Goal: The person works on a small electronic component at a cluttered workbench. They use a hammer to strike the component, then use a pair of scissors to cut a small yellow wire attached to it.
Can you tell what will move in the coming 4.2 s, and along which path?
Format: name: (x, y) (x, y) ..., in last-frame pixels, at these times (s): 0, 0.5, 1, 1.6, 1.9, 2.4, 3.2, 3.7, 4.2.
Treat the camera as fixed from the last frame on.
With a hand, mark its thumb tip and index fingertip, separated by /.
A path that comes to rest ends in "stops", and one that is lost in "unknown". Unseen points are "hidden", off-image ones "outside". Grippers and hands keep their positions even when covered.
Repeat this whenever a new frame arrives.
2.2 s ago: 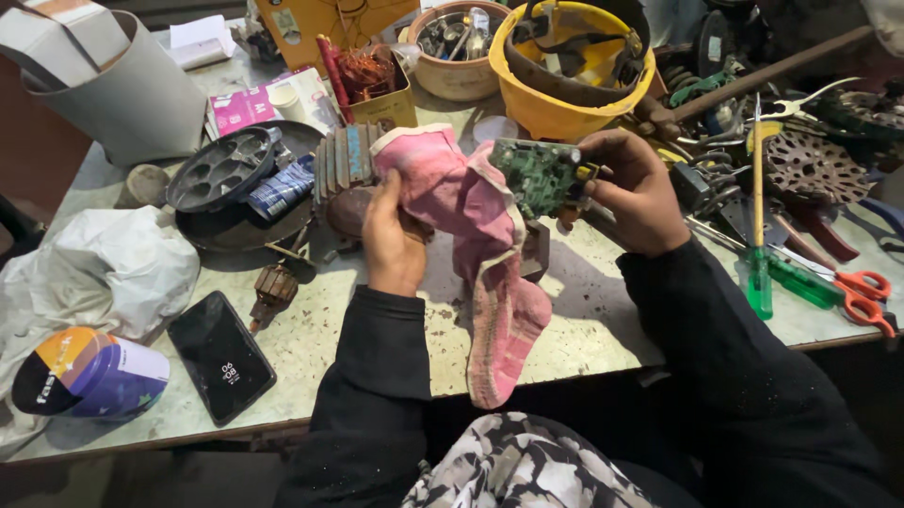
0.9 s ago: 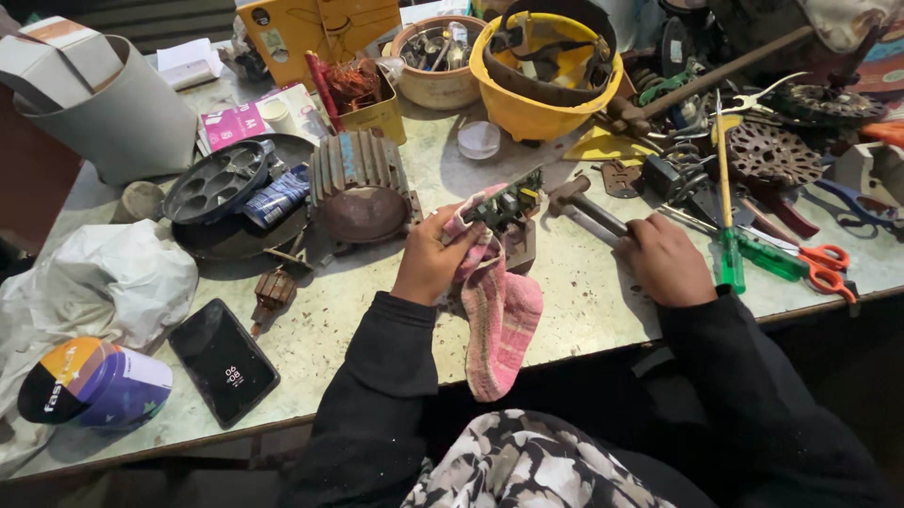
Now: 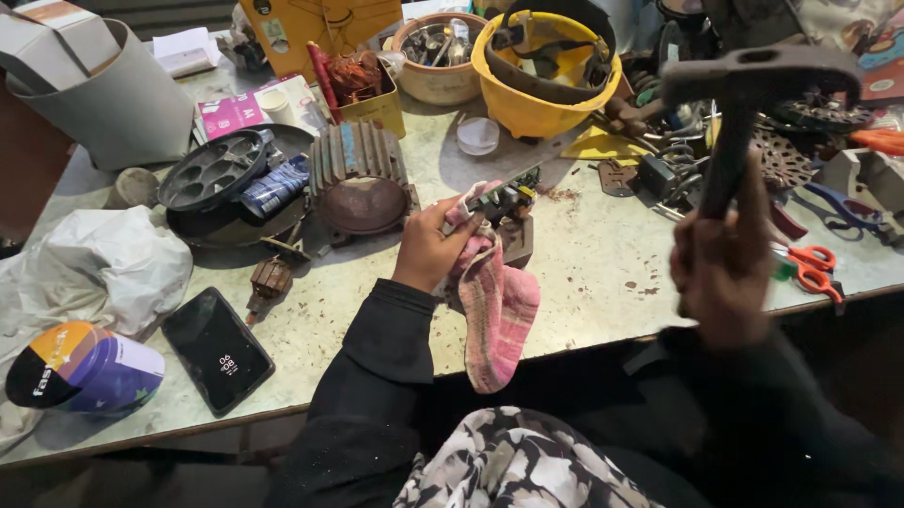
pink striped cloth: (492, 296) (491, 296) (492, 295) (493, 294) (483, 280) (474, 277) (435, 302) (442, 325) (467, 322)
green circuit board: (506, 195) (502, 198) (505, 195) (486, 179) (459, 168) (504, 195) (700, 75) (681, 89) (711, 102)
dark metal hammer: (734, 141) (697, 163) (577, 238) (617, 201) (601, 215) (605, 217) (612, 219) stops
small yellow-taped transformer: (524, 193) (521, 200) (518, 213) (514, 227) (514, 227) (514, 227) (514, 227) (514, 227) (503, 218)
left hand: (478, 218)/(471, 196) (474, 220)/(465, 198) (476, 215)/(464, 197) (457, 203)/(454, 195) (416, 187)/(417, 184) (374, 189)/(407, 190) (334, 203)/(348, 221) (388, 242)/(378, 219) (492, 224)/(488, 205)
right hand: (670, 252)/(675, 188) (652, 264)/(653, 199) (604, 277)/(599, 222) (632, 231)/(623, 194) (573, 217)/(562, 178) (540, 168)/(528, 161) (756, 74)/(747, 74) (668, 96)/(681, 76) (503, 239)/(497, 215)

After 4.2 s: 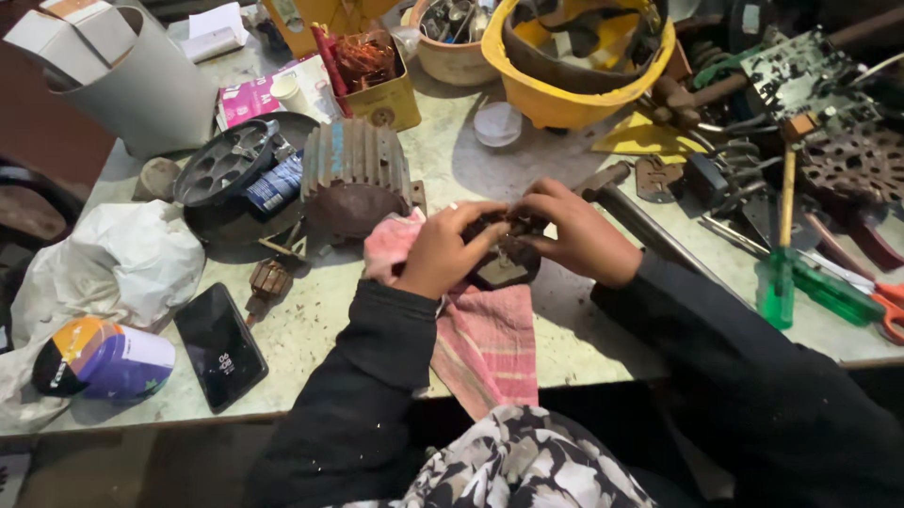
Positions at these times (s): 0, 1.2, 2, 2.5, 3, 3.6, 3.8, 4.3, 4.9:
pink striped cloth: (473, 332) (474, 323) (491, 339) (494, 340) (494, 342) (493, 342) (494, 342) (477, 330) (477, 330)
dark metal hammer: (650, 230) (609, 208) (610, 219) (591, 230) (586, 196) (632, 172) (650, 228) (649, 248) (649, 248)
left hand: (506, 227)/(504, 205) (445, 229)/(435, 220) (504, 291)/(491, 193) (505, 284)/(497, 192) (505, 283)/(499, 193) (512, 288)/(497, 194) (516, 288)/(496, 193) (513, 249)/(482, 185) (516, 260)/(509, 216)
right hand: (520, 243)/(515, 216) (580, 214)/(590, 192) (621, 215)/(623, 178) (616, 231)/(607, 188) (614, 212)/(605, 171) (641, 195)/(644, 148) (620, 221)/(622, 194) (625, 172)/(625, 158) (544, 235)/(532, 214)

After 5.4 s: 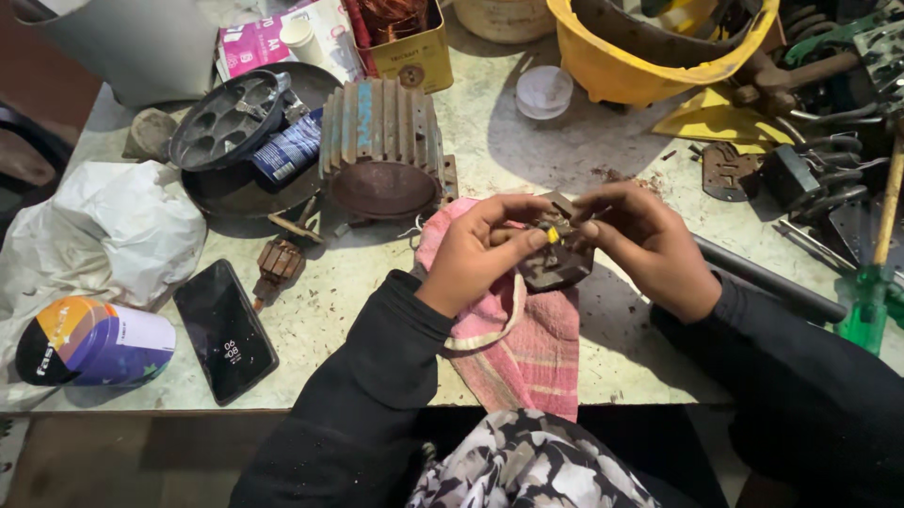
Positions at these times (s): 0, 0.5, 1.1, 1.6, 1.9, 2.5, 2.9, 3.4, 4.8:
small yellow-taped transformer: (554, 234) (551, 227) (543, 219) (557, 237) (557, 232) (558, 238) (564, 248) (554, 249) (559, 241)
left hand: (539, 240)/(548, 208) (532, 236)/(539, 209) (533, 235)/(542, 200) (550, 257)/(554, 226) (550, 251)/(557, 220) (553, 255)/(563, 226) (555, 257)/(566, 229) (553, 263)/(558, 231) (551, 255)/(558, 226)
right hand: (587, 233)/(580, 209) (587, 246)/(577, 228) (612, 205)/(612, 164) (576, 250)/(570, 223) (577, 244)/(570, 219) (577, 252)/(573, 230) (580, 248)/(580, 234) (574, 255)/(576, 240) (575, 241)/(580, 232)

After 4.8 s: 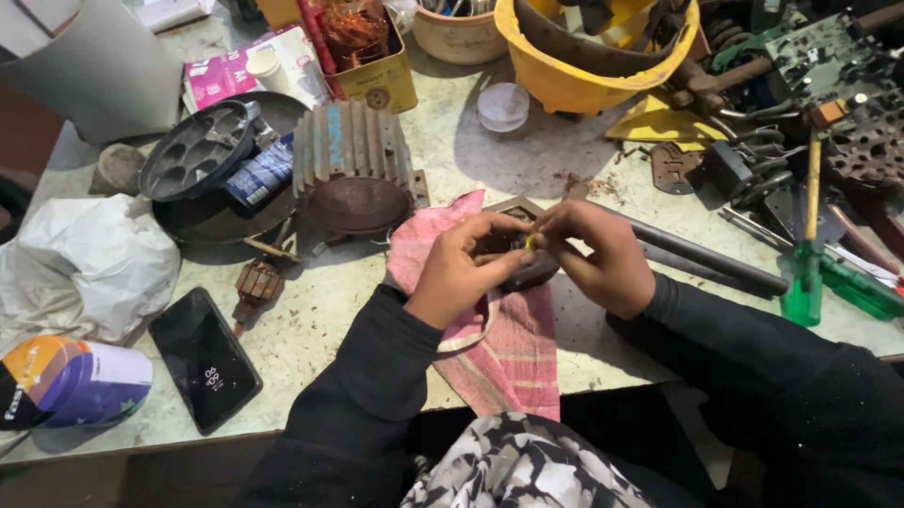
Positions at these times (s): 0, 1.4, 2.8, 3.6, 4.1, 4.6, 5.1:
small yellow-taped transformer: (527, 243) (523, 247) (520, 235) (532, 225) (481, 206) (513, 227) (532, 248)
long yellow tape strip: (531, 241) (532, 238) (552, 214) (593, 180) (645, 206) (702, 235) (702, 235)
left hand: (522, 257)/(525, 230) (526, 264)/(519, 240) (520, 250)/(517, 227) (517, 236)/(507, 210) (459, 209)/(472, 203) (508, 241)/(509, 218) (527, 270)/(524, 234)
right hand: (543, 242)/(547, 233) (552, 224)/(556, 217) (600, 187)/(608, 182) (685, 130)/(691, 128) (769, 83)/(775, 68) (585, 218)/(576, 179) (554, 263)/(544, 232)

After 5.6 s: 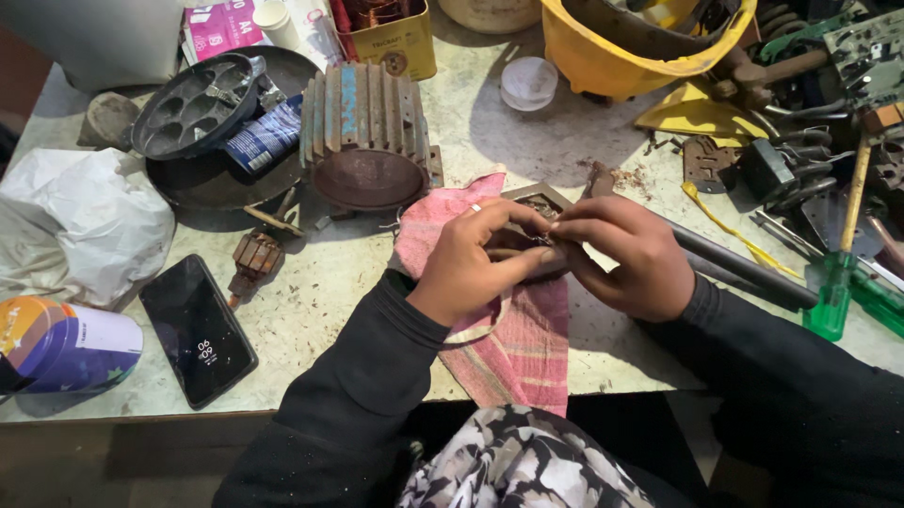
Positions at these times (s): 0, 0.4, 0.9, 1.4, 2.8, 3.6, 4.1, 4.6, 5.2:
left hand: (544, 258)/(544, 227) (542, 254)/(550, 232) (532, 235)/(542, 209) (544, 257)/(547, 230) (544, 253)/(545, 223) (540, 255)/(545, 223) (546, 259)/(553, 227) (543, 256)/(544, 224) (543, 254)/(550, 218)

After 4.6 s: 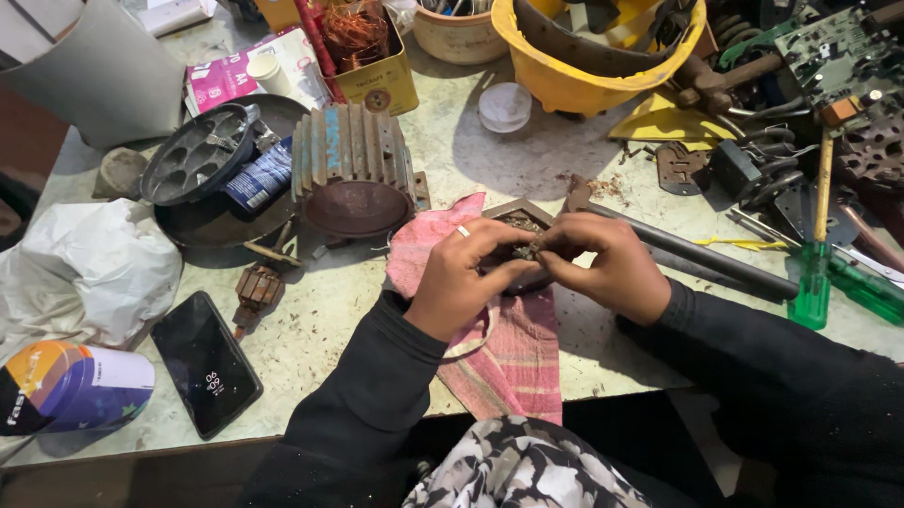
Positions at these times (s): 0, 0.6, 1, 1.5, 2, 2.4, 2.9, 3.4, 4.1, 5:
small yellow-taped transformer: (531, 253) (534, 247) (532, 247) (536, 255) (526, 245) (510, 228) (529, 236) (541, 260) (526, 252) (541, 261)
left hand: (529, 267)/(527, 238) (528, 266)/(532, 231) (528, 266)/(527, 232) (533, 271)/(535, 236) (521, 257)/(533, 228) (500, 236)/(514, 211) (519, 254)/(517, 222) (538, 283)/(534, 249) (531, 270)/(526, 241) (539, 276)/(536, 244)
right hand: (544, 263)/(542, 251) (550, 256)/(550, 245) (548, 257)/(545, 244) (547, 265)/(549, 250) (559, 253)/(560, 242) (580, 223)/(582, 207) (557, 244)/(554, 200) (553, 273)/(552, 249) (545, 268)/(541, 242) (554, 261)/(557, 246)

